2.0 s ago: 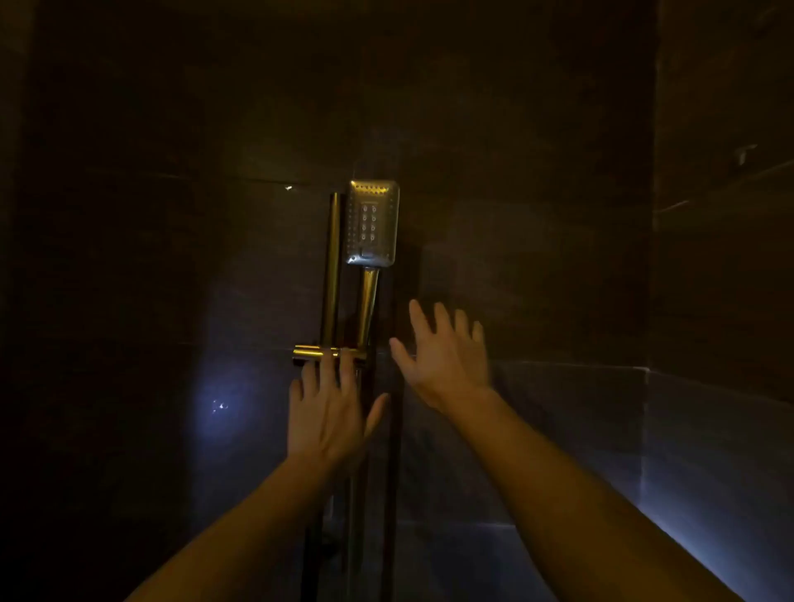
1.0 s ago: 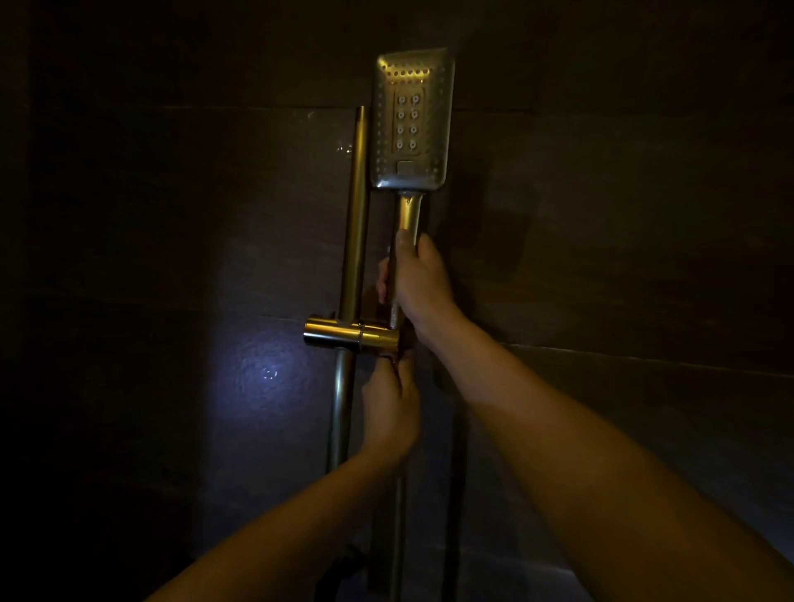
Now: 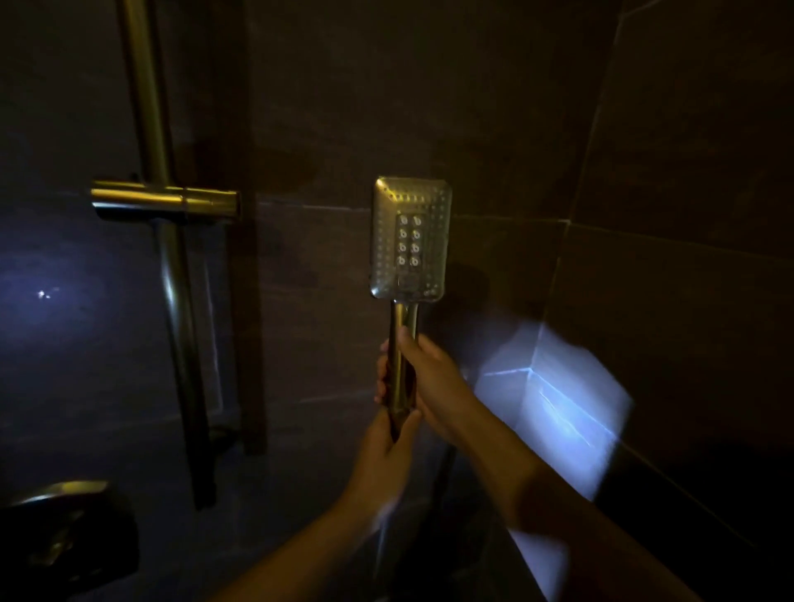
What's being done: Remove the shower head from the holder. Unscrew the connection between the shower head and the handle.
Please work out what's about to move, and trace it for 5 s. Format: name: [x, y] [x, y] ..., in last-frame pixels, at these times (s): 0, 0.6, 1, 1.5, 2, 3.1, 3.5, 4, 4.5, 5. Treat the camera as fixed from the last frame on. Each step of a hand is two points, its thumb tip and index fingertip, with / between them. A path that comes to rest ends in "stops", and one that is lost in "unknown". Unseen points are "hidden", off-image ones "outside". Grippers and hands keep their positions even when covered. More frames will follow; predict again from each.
metal handheld shower head: [408, 285] [565, 539] [607, 538] [540, 443] [516, 489] [533, 466] [505, 468] [486, 494] [516, 553] [511, 504]
flexible metal shower hose: [381, 546] outside outside outside outside outside outside outside outside outside
left hand: [414, 413]/[424, 409] outside outside outside outside outside outside outside outside outside
right hand: [394, 331]/[383, 349] [503, 553]/[478, 592] [500, 541]/[502, 573] [428, 481]/[443, 500] [420, 540]/[435, 524] [438, 486]/[414, 476] [407, 502]/[431, 498] [425, 516]/[422, 515] [394, 572]/[403, 576] [396, 554]/[392, 556]

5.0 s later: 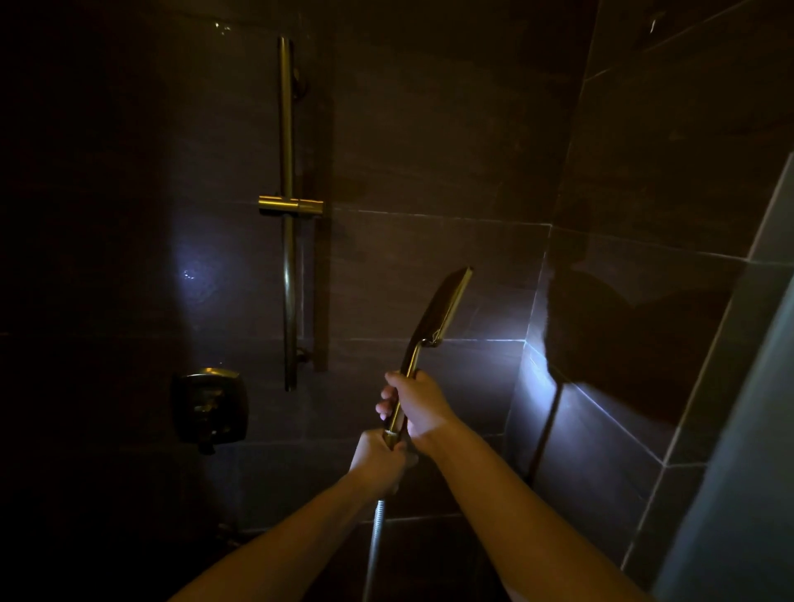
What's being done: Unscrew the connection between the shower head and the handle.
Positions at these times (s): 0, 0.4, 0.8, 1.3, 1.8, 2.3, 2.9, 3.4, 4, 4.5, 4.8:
metal handheld shower head: [429, 335] [434, 334] [427, 325] [397, 316] [412, 319] [425, 320] [399, 325] [379, 297] [378, 310] [405, 319] [410, 316]
flexible metal shower hose: [377, 528] [385, 527] [402, 530] [378, 535] [373, 519] [372, 529] [386, 548] [369, 527] [364, 529] [376, 539] [374, 539]
left hand: [415, 454]/[410, 454] [423, 459]/[412, 453] [438, 461]/[436, 460] [407, 430]/[409, 440] [406, 437]/[404, 443] [404, 436]/[405, 438] [417, 459]/[417, 459] [398, 428]/[392, 428] [386, 440]/[389, 444] [414, 453]/[407, 446] [404, 440]/[400, 443]
right hand: [385, 375]/[384, 381] [381, 353]/[379, 378] [384, 359]/[396, 382] [386, 357]/[381, 358] [383, 349]/[379, 358] [381, 357]/[392, 361] [365, 378]/[369, 369] [365, 349]/[366, 345] [351, 361]/[358, 354] [356, 369]/[367, 369] [371, 369]/[379, 363]

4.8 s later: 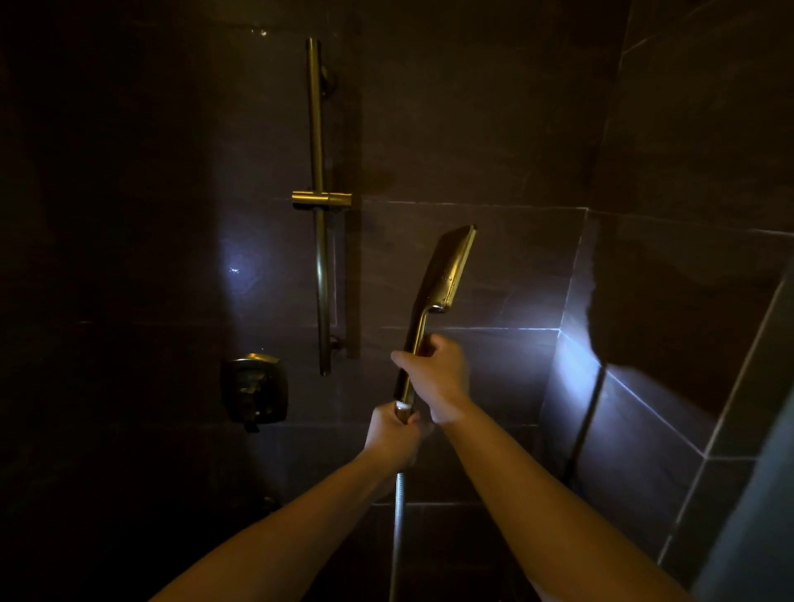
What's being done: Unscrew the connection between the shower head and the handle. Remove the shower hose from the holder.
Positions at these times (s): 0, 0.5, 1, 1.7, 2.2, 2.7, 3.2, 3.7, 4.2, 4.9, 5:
metal handheld shower head: [433, 302] [417, 304] [396, 299] [422, 301] [434, 319] [456, 305] [445, 319] [441, 312] [434, 239] [412, 189] [411, 189]
flexible metal shower hose: [398, 511] [402, 527] [396, 526] [403, 516] [392, 516] [372, 501] [352, 462] [361, 403] [382, 305] [359, 273] [352, 273]
left hand: [428, 421]/[424, 423] [440, 430]/[433, 427] [426, 424]/[420, 424] [437, 431]/[434, 431] [437, 428]/[433, 428] [411, 405]/[391, 406] [393, 364]/[369, 362] [382, 315]/[386, 310] [392, 223]/[392, 221] [356, 179]/[351, 170] [352, 183]/[346, 176]
right hand: [395, 352]/[403, 346] [381, 342]/[391, 349] [382, 342]/[390, 333] [376, 334]/[380, 348] [394, 327]/[400, 343] [420, 328]/[421, 344] [413, 350]/[416, 359] [409, 337]/[414, 352] [408, 260]/[414, 271] [392, 211]/[398, 220] [392, 211]/[399, 221]

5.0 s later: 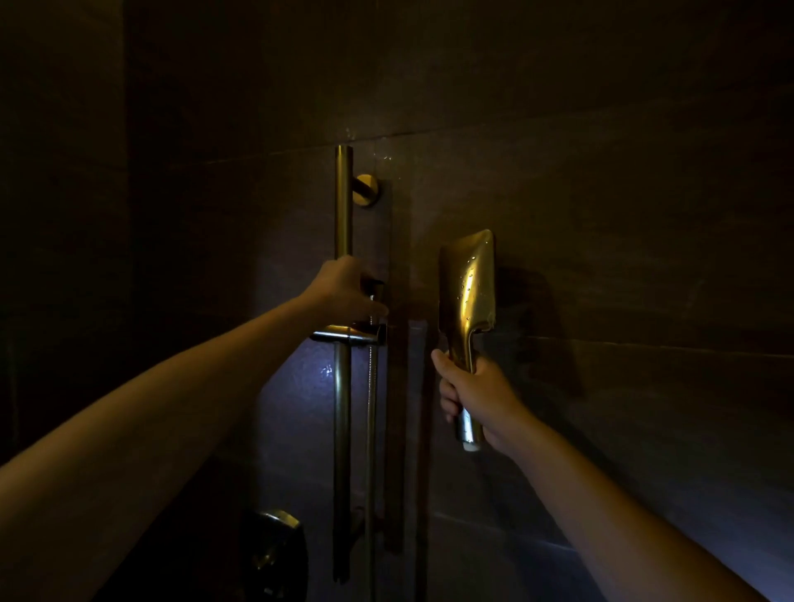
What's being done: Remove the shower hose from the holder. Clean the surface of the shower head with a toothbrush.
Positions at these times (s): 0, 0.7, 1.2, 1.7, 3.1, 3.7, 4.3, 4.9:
metal handheld shower head: [464, 323] [461, 331] [466, 345] [441, 371] hidden hidden hidden hidden
flexible metal shower hose: [371, 441] [383, 448] [373, 457] [370, 500] hidden hidden hidden hidden
left hand: [383, 310]/[376, 300] [376, 319]/[386, 316] [373, 317]/[390, 318] [448, 408]/[440, 403] unknown
right hand: [431, 355]/[441, 371] [428, 364]/[434, 378] [430, 375]/[435, 387] [401, 422]/[397, 405] unknown

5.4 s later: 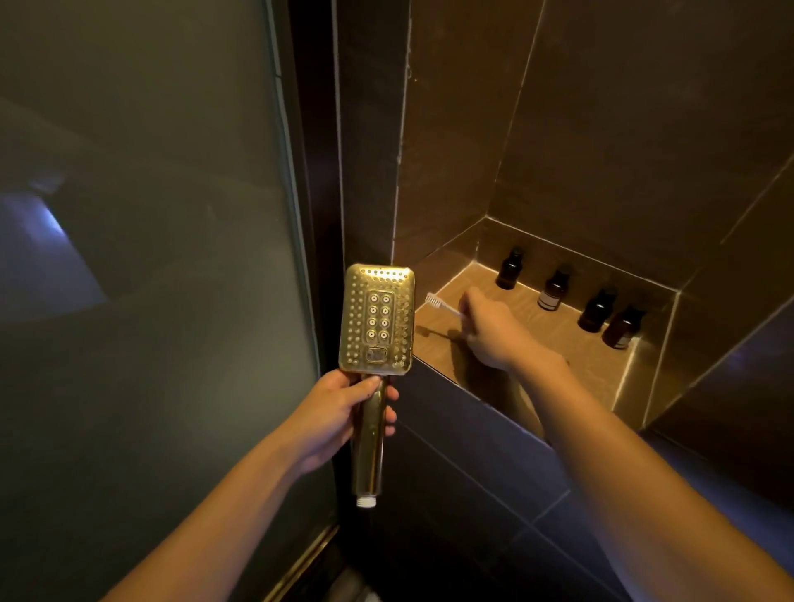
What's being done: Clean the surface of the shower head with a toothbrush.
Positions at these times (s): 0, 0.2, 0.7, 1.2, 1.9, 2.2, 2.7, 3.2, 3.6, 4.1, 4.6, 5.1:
metal handheld shower head: [375, 365] [361, 359] [341, 386] [355, 399] [352, 389] [355, 385] [356, 388] [357, 389] [358, 393] [360, 383] [349, 393] [353, 406]
white toothbrush: [457, 313] [464, 252] [402, 379] [442, 358] [415, 395] [404, 405] [411, 370] [422, 351] [403, 367] [361, 402] [368, 386] [397, 345]
left hand: [377, 380]/[388, 372] [367, 373]/[377, 370] [346, 399]/[354, 404] [358, 414]/[368, 418] [355, 402]/[363, 408] [354, 398]/[369, 402] [356, 400]/[366, 406] [355, 401]/[362, 408] [355, 406]/[360, 415] [352, 407]/[356, 417] [345, 409]/[350, 418] [350, 420]/[355, 427]
right hand: [460, 328]/[458, 313] [472, 274]/[462, 253] [401, 385]/[389, 379] [442, 368]/[435, 357] [414, 402]/[408, 389] [402, 414]/[397, 401] [411, 376]/[408, 362] [421, 358]/[420, 354] [400, 373]/[397, 371] [358, 406]/[357, 403] [367, 388]/[366, 384] [393, 351]/[390, 350]

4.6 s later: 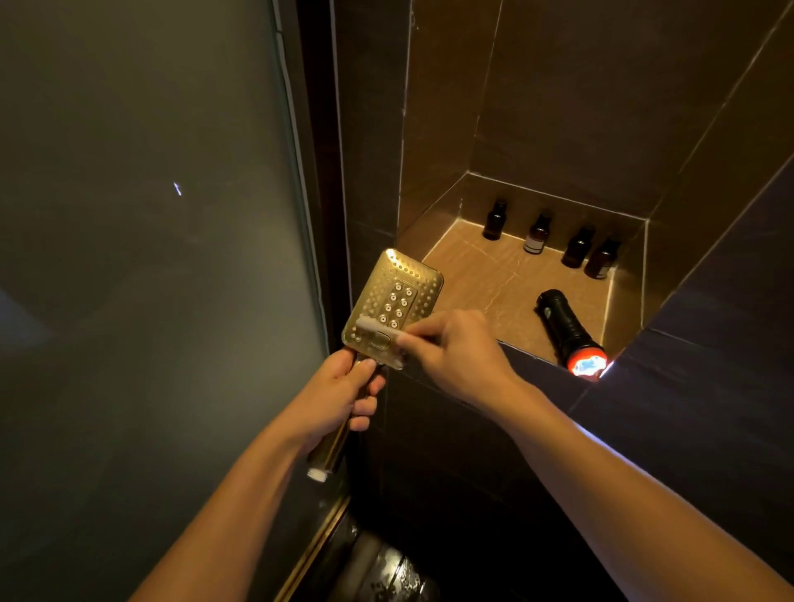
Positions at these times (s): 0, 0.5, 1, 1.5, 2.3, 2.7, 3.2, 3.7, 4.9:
metal handheld shower head: [378, 344] [384, 354] [385, 354] [373, 355] [367, 357] [372, 354] [365, 348] [358, 357] [438, 331]
white toothbrush: [396, 334] [417, 292] [401, 317] [443, 284] [428, 319] [433, 325] [453, 342] [465, 288] [482, 304]
left hand: [377, 359]/[383, 366] [383, 367]/[388, 373] [382, 368]/[387, 373] [372, 371]/[377, 374] [368, 373]/[369, 376] [375, 370]/[380, 372] [372, 359]/[379, 361] [365, 368]/[374, 370] [442, 345]/[463, 341]
right hand: [398, 333]/[395, 332] [418, 296]/[413, 297] [404, 320]/[400, 321] [442, 286]/[432, 291] [434, 319]/[426, 319] [436, 330]/[428, 329] [456, 349]/[447, 348] [475, 297]/[471, 286] [448, 417]/[435, 400]

